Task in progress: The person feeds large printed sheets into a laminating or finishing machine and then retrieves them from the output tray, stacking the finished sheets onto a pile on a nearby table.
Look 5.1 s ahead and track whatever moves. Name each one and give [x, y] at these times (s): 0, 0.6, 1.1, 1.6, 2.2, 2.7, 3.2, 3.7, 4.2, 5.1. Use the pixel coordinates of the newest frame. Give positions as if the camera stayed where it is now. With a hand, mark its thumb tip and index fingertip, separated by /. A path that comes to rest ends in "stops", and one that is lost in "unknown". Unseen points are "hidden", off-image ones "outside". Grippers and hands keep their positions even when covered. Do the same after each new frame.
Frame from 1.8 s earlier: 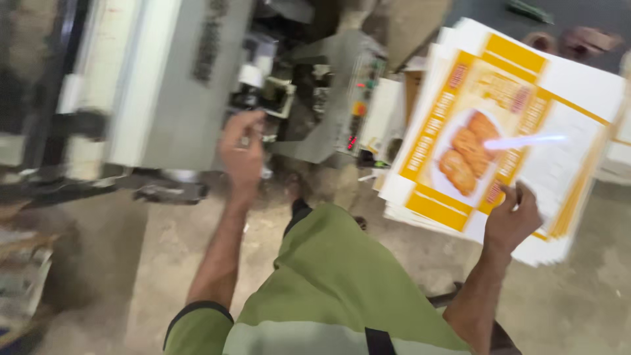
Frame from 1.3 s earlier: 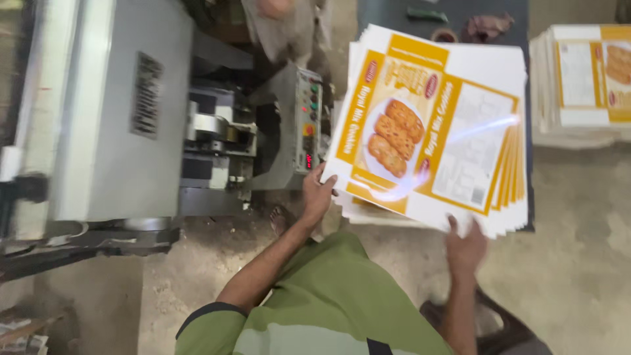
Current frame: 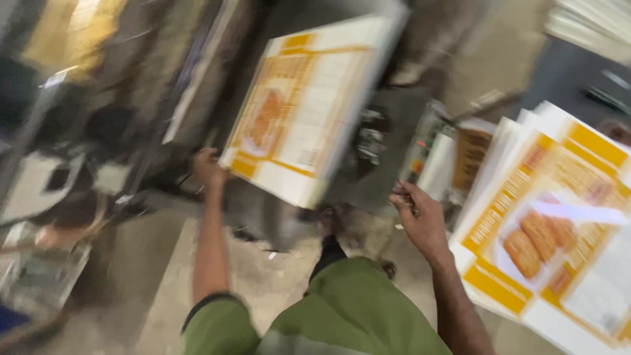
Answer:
printed cookie box sheet: [301, 110] hidden hidden outside hidden hidden hidden hidden hidden hidden
printed cookie box sheet: [572, 237] [588, 232] [560, 181] [333, 106] [255, 102] [255, 102] [255, 102] [255, 102] hidden hidden
printed cookie box sheet: hidden hidden [569, 187] [569, 187] [569, 187] [584, 181] [530, 150] [337, 95] [313, 99] hidden
left hand: [214, 151]/[212, 142] [445, 237]/[438, 215] [419, 171]/[422, 143] [258, 160]/[255, 150] [194, 132]/[194, 123] [446, 213]/[437, 191] [419, 152]/[416, 123] [257, 142]/[256, 131] [234, 140]/[219, 141] [441, 202]/[434, 177]
right hand: [394, 201]/[403, 183] [513, 289]/[541, 294] [559, 289]/[579, 269] [382, 171]/[395, 159] [420, 185]/[429, 169] [524, 267]/[552, 267] [547, 254]/[542, 237] [380, 151]/[395, 139] [345, 164]/[349, 154] [515, 244]/[541, 247]

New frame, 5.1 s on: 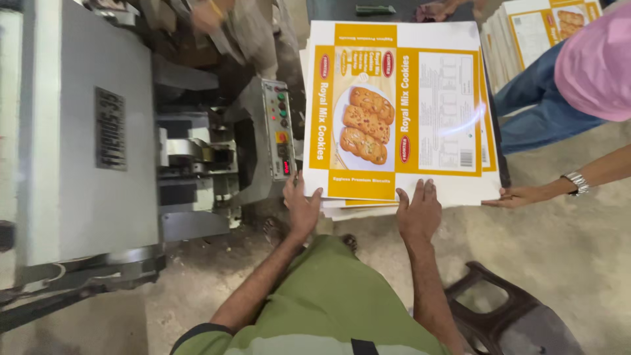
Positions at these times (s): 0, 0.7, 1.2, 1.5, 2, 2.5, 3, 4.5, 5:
printed cookie box sheet: [394, 113] [208, 105] [159, 151] [48, 163] [48, 163] [48, 163] [48, 163] hidden hidden
printed cookie box sheet: hidden [362, 125] [362, 125] [362, 125] [393, 107] [334, 106] [190, 128] hidden [25, 109]
printed cookie box sheet: hidden hidden hidden hidden hidden [450, 96] [450, 96] [324, 97] [154, 111]
left hand: [319, 192]/[301, 174] [142, 201]/[132, 188] [113, 236]/[106, 229] outside [294, 179]/[281, 168] [235, 152]/[220, 127] [136, 212]/[130, 203] [241, 146]/[235, 128] [112, 197]/[100, 186]
right hand: [401, 192]/[422, 183] [282, 160]/[289, 144] [204, 200]/[211, 193] [73, 264]/[79, 253] [426, 184]/[451, 174] [416, 174]/[434, 168] [224, 156]/[230, 135] [399, 167]/[426, 159] [227, 142]/[232, 122]

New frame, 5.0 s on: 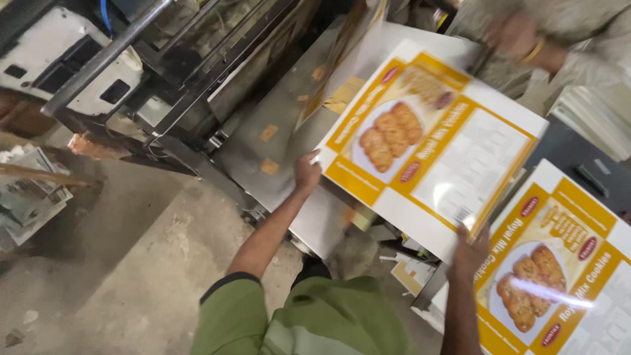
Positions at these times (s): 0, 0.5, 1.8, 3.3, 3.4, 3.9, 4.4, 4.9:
printed cookie box sheet: [429, 150] [386, 143] hidden hidden hidden hidden hidden hidden
printed cookie box sheet: [562, 281] [562, 281] [527, 234] hidden hidden hidden [349, 28] hidden
printed cookie box sheet: hidden hidden [611, 350] [566, 270] [570, 269] [562, 245] [399, 125] [368, 118]
left hand: [316, 158]/[318, 143] [284, 154]/[284, 146] [490, 228]/[497, 199] [415, 196]/[419, 190] [443, 254]/[441, 229] [485, 211]/[493, 190] [304, 141]/[305, 130] [276, 131]/[266, 129]
right hand: [458, 229]/[478, 219] [407, 211]/[414, 207] outside/[544, 349] [534, 354]/outside [518, 345]/outside [551, 339]/[554, 332] [424, 190]/[437, 187] [392, 178]/[401, 171]

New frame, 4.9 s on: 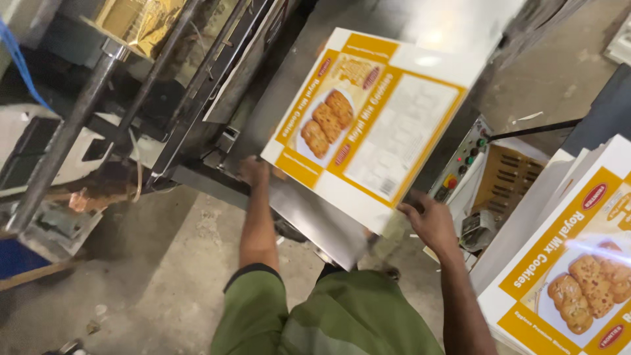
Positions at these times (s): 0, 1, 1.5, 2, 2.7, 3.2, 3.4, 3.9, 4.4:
printed cookie box sheet: [363, 126] outside outside outside outside outside outside hidden hidden
printed cookie box sheet: [582, 276] [586, 226] [475, 110] [375, 113] hidden hidden hidden outside hidden
printed cookie box sheet: hidden hidden [591, 231] [591, 231] [591, 231] [580, 234] [568, 191] [391, 109] [358, 100]
left hand: [264, 152]/[253, 152] [505, 258]/[505, 235] [341, 150]/[342, 134] [275, 148]/[275, 140] [431, 207]/[429, 199] [521, 259]/[522, 234] [497, 224]/[501, 194] [288, 143]/[285, 130] [254, 135]/[252, 132]
right hand: [401, 207]/[411, 192] [575, 335]/[600, 345] [519, 241]/[531, 229] [408, 183]/[418, 179] [564, 299]/[591, 300] [561, 300]/[584, 297] [573, 304]/[579, 292] [424, 173]/[440, 163] [415, 181]/[422, 169]

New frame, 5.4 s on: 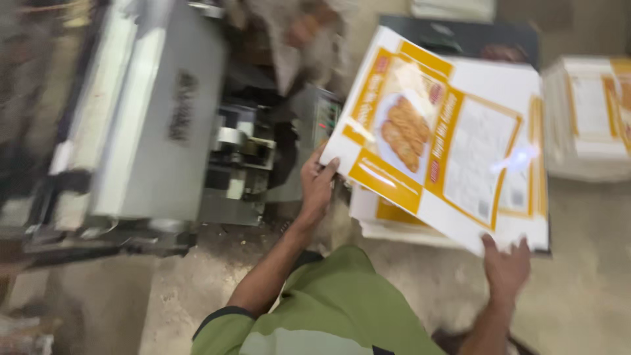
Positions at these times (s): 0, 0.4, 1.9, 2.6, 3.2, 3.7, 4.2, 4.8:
printed cookie box sheet: [194, 120] [156, 117] hidden hidden hidden hidden hidden hidden
printed cookie box sheet: [434, 138] [317, 93] hidden outside outside outside outside hidden
printed cookie box sheet: [523, 187] [523, 187] [457, 147] [309, 90] [240, 107] hidden hidden [168, 51]
printed cookie box sheet: hidden hidden hidden [464, 145] [464, 145] [457, 151] [430, 136] [304, 79]
left hand: [340, 160]/[338, 143] [215, 155]/[207, 139] [370, 195]/[358, 179] [219, 148]/[212, 135] [180, 168]/[177, 167] [211, 128]/[212, 123] [351, 174]/[347, 159] [209, 138]/[201, 127]
right hand: [482, 232]/[515, 231] [379, 166]/[390, 158] [442, 227]/[466, 229] [365, 150]/[375, 139] [269, 148]/[277, 148] [434, 193]/[463, 194] [464, 207]/[486, 205] [336, 119]/[347, 106]

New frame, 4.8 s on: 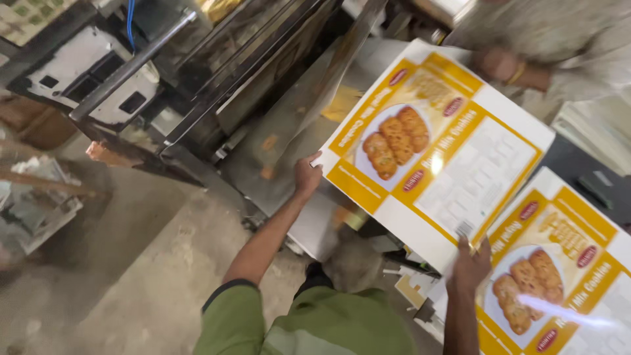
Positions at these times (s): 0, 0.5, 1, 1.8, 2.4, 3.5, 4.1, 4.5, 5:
printed cookie box sheet: [434, 158] [374, 155] hidden hidden [368, 28] hidden hidden hidden hidden
printed cookie box sheet: [557, 291] [557, 291] [561, 315] [550, 286] [384, 143] hidden hidden [371, 33] hidden
printed cookie box sheet: hidden hidden hidden [551, 315] [551, 315] [567, 294] [542, 233] [395, 139] [366, 137]
left hand: [322, 166]/[320, 151] [284, 158]/[284, 150] [300, 155]/[306, 145] [464, 231]/[473, 204] [296, 158]/[296, 148] [446, 279]/[439, 251] [431, 190]/[435, 166] [303, 150]/[305, 141] [277, 135]/[278, 132]
right hand: [465, 240]/[482, 233] [398, 208]/[405, 205] [505, 322]/[532, 332] outside [405, 212]/[420, 209] outside [533, 347]/[539, 341] [413, 194]/[429, 190] [393, 191]/[397, 185]

